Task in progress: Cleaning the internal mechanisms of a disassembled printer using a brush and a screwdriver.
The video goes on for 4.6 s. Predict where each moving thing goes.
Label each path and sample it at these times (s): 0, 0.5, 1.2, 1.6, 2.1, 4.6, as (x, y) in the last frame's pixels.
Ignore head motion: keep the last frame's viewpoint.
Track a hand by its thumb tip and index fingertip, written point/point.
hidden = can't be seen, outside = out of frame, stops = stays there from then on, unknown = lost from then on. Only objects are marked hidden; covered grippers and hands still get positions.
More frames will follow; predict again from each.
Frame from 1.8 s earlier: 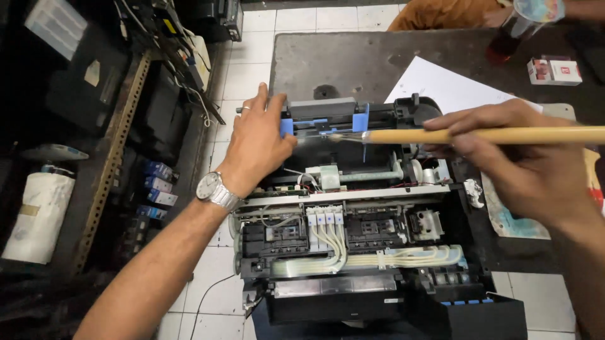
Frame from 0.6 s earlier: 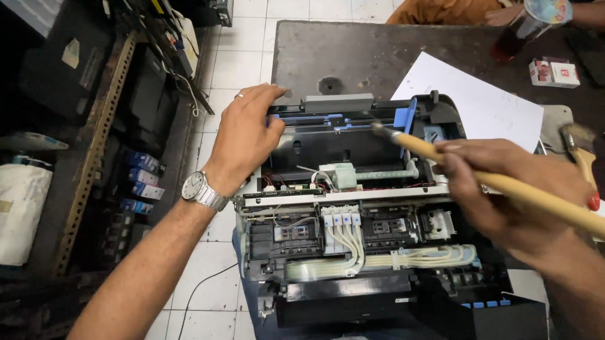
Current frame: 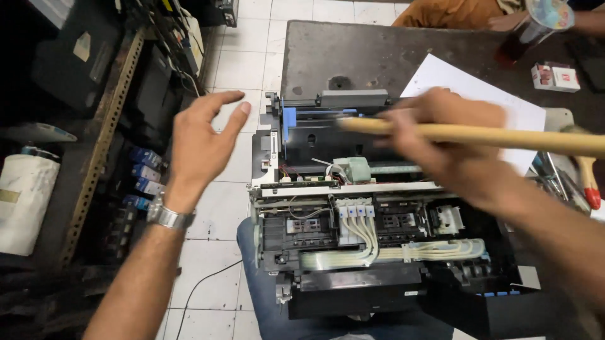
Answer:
long wooden-handled paintbrush: (482, 136) (495, 127) outside outside outside (522, 92)
left hand: (246, 105)/(243, 95) (273, 107)/(272, 99) (419, 124)/(433, 121) (413, 125)/(434, 120) (377, 132)/(385, 125) (301, 122)/(310, 102)
right hand: (397, 121)/(406, 124) (408, 114)/(409, 118) outside outside outside/(590, 141) (589, 87)/(560, 85)

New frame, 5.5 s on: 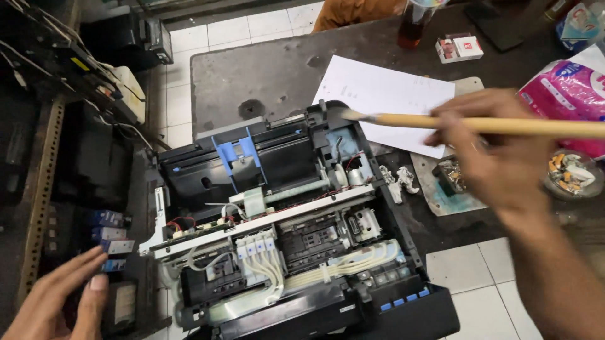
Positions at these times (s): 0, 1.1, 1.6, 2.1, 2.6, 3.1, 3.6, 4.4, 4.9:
long wooden-handled paintbrush: (482, 125) (415, 193) hidden hidden hidden hidden outside outside outside
left hand: (104, 279)/(104, 251) outside outside outside outside outside outside outside outside
right hand: (443, 113)/(451, 119) (427, 222)/(406, 199) unknown

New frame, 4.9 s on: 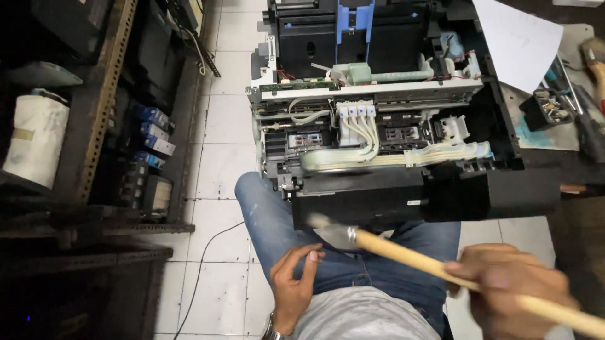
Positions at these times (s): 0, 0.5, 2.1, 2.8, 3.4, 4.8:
long wooden-handled paintbrush: (463, 277) (577, 267) hidden hidden hidden hidden
crumpled white tissue: hidden hidden hidden (342, 175) (326, 177) (335, 173)
left hand: (314, 254)/(321, 247) (278, 197)/(281, 186) (335, 127)/(333, 117) (364, 124)/(353, 115) (349, 122)/(338, 117) (345, 127)/(323, 150)
right hand: (482, 255)/(456, 265) outside/(593, 266) (539, 149)/(532, 133) (352, 206)/(334, 166) (333, 198)/(329, 183) (336, 184)/(338, 181)

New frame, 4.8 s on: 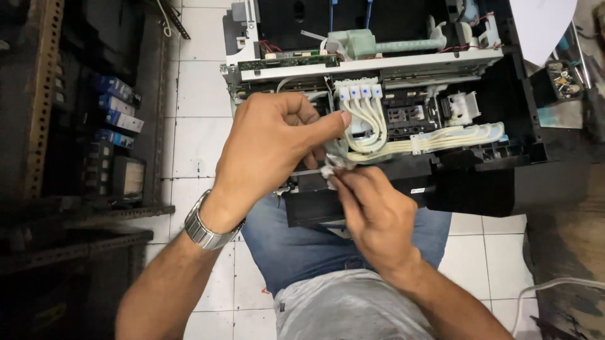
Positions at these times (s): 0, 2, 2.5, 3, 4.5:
crumpled white tissue: (334, 167) (595, 93) (528, 34) hidden hidden
left hand: (349, 116)/(323, 146) (215, 175)/(217, 166) (236, 208)/(213, 189) (288, 188)/(267, 178) (238, 155)/(211, 154)
right hand: (335, 181)/(337, 177) outside (518, 63)/(522, 49) (493, 54)/(493, 47) (420, 64)/(446, 40)

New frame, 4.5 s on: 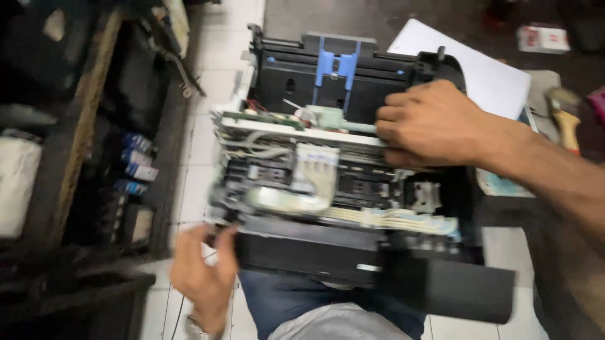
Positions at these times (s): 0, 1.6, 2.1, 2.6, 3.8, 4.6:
black disassembled printer: (345, 170) (316, 129) (358, 120) stops
long black-handled screwdriver: (552, 165) (552, 165) (552, 165) (580, 169) (525, 208) (497, 200)
left hand: (233, 227)/(211, 227) (229, 71)/(217, 55) unknown
right hand: (386, 153)/(404, 136) (442, 99)/(459, 126) (579, 210)/(588, 211) (588, 184)/outside (583, 205)/(576, 204) (545, 193)/(515, 193)

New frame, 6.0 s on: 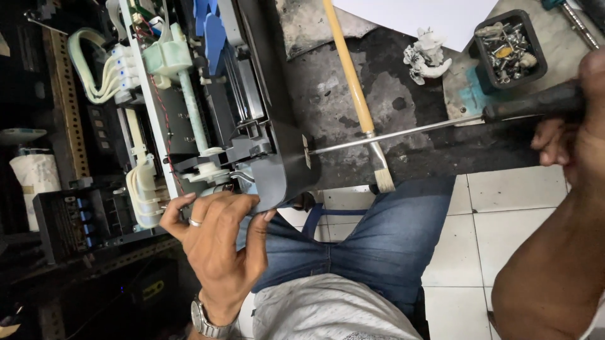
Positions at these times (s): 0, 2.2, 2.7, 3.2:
long black-handled screwdriver: (487, 115) (489, 118) (491, 117) (513, 132)
left hand: (266, 205)/(258, 204) (344, 157)/(361, 150) (346, 159)/(362, 149) (373, 183)/(373, 154)

